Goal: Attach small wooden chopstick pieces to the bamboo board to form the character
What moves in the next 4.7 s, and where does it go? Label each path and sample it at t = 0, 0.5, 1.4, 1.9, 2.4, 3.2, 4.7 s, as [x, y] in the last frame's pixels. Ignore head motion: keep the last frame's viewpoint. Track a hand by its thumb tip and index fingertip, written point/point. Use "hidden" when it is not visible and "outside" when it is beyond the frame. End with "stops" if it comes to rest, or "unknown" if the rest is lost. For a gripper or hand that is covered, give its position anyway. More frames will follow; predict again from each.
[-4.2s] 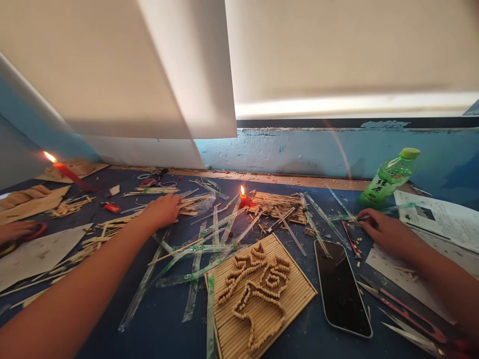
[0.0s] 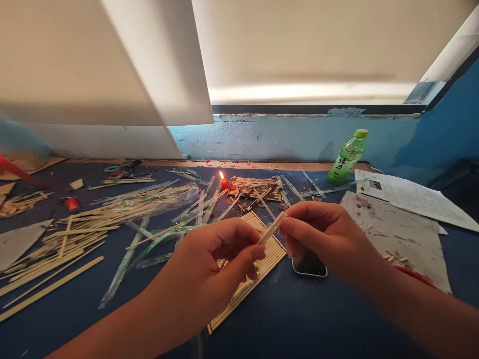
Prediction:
clear and green chopstick packet: [266, 235] [232, 240] [185, 223] [208, 219] [208, 222] [207, 230] hidden
round wooden chopstick: [269, 231] [244, 238] [367, 258] [376, 266] [384, 273] [335, 268] [397, 208]
left hand: [270, 249]/[269, 253] [241, 253]/[241, 257] [183, 227]/[179, 222] [214, 225]/[208, 222] [239, 222]/[235, 223] [353, 254]/[341, 263] [378, 266]/[368, 252]
right hand: [283, 222]/[282, 232] [256, 229]/[261, 237] [360, 228]/[340, 223] [307, 250]/[310, 210] [302, 245]/[307, 210] [333, 208]/[313, 181] [382, 201]/[387, 228]

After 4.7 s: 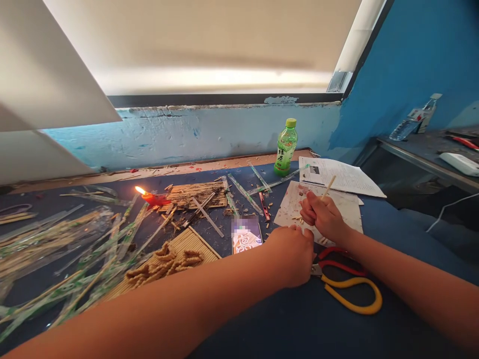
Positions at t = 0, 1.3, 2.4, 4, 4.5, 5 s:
round wooden chopstick: [323, 197] [325, 213] [329, 214] outside outside outside
scissors with yellow and red handles: [320, 270] [320, 270] [320, 270] [320, 269] [282, 290] [224, 323]
left hand: [313, 259]/[307, 244] [303, 270]/[305, 258] [302, 272]/[305, 258] [94, 307]/[103, 304] [90, 312]/[101, 303] [135, 312]/[135, 308]
right hand: [310, 194]/[317, 219] [313, 207]/[324, 232] [314, 207]/[325, 231] [344, 284]/[320, 259] unknown

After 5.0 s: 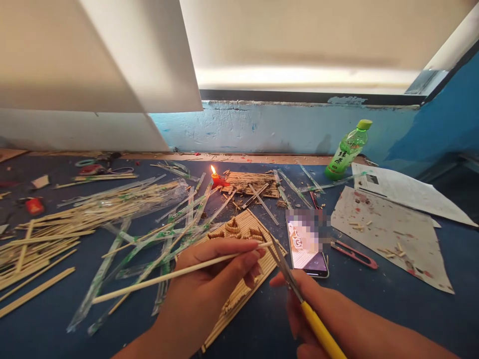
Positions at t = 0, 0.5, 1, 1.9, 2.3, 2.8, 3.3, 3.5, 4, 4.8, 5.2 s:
round wooden chopstick: [183, 271] [199, 280] [223, 296] [239, 300] [272, 272] [268, 275] [270, 273] [272, 273] [274, 270] [278, 270] [279, 268]
scissors with yellow and red handles: [298, 294] [293, 285] [299, 297] [300, 292] [302, 290] [298, 291] [299, 290] [301, 289] [303, 287] stops
left hand: [260, 255]/[261, 252] [272, 258]/[273, 249] [257, 267]/[272, 261] [267, 272]/[271, 268] [275, 275]/[275, 273] [273, 286]/[276, 294] [262, 289]/[283, 290] [262, 289]/[288, 286] [274, 278]/[284, 297] [274, 281]/[285, 298] [271, 279]/[284, 286]
right hand: outside/[272, 295] [291, 340]/[274, 289] [304, 351]/[288, 320] [305, 356]/[286, 305] [304, 341]/[291, 313] [303, 332]/[290, 319] [306, 327]/[286, 308] [308, 324]/[290, 310] [306, 337]/[287, 302] [313, 320]/[294, 306] [314, 329]/[297, 315]

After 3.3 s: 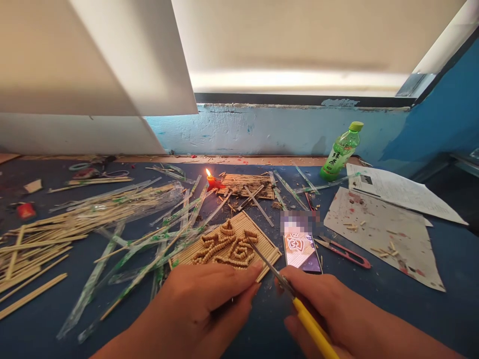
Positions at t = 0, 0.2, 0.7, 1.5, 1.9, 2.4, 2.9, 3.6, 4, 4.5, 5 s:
round wooden chopstick: [260, 275] [262, 274] [264, 272] [267, 271] [268, 270] [269, 268] [247, 261] [246, 275] [165, 292] [174, 283] [174, 286]
scissors with yellow and red handles: [290, 291] [291, 290] [293, 288] [295, 290] [295, 288] [294, 285] [359, 253] stops
left hand: [252, 291]/[273, 292] [252, 291]/[277, 288] [263, 280]/[273, 298] [263, 283]/[274, 300] [260, 281]/[273, 288] [257, 282]/[274, 275] [254, 263]/[254, 289] [250, 289]/[257, 303] [192, 231]/[192, 229] [190, 234]/[191, 229] [190, 236]/[193, 228]
right hand: [295, 328]/[276, 310] [297, 325]/[280, 312] [294, 338]/[277, 304] [302, 321]/[284, 308] [302, 330]/[286, 316] [303, 320]/[289, 310] [359, 267]/[359, 256] [276, 281]/[265, 276] [218, 278]/[218, 289] [206, 287]/[195, 299] [205, 291]/[197, 299]

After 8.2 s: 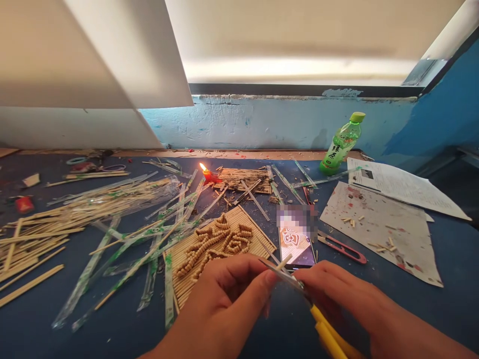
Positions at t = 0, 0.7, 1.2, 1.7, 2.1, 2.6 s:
left hand: [280, 273]/[281, 289] [278, 271]/[276, 303] [278, 273]/[276, 311] [284, 276]/[284, 321] [286, 277]/[287, 324] [276, 278]/[265, 336]
right hand: outside/[290, 290] [311, 358]/[281, 283] [307, 354]/[282, 290] [303, 352]/[285, 297] outside/[279, 309] [305, 337]/[281, 296]

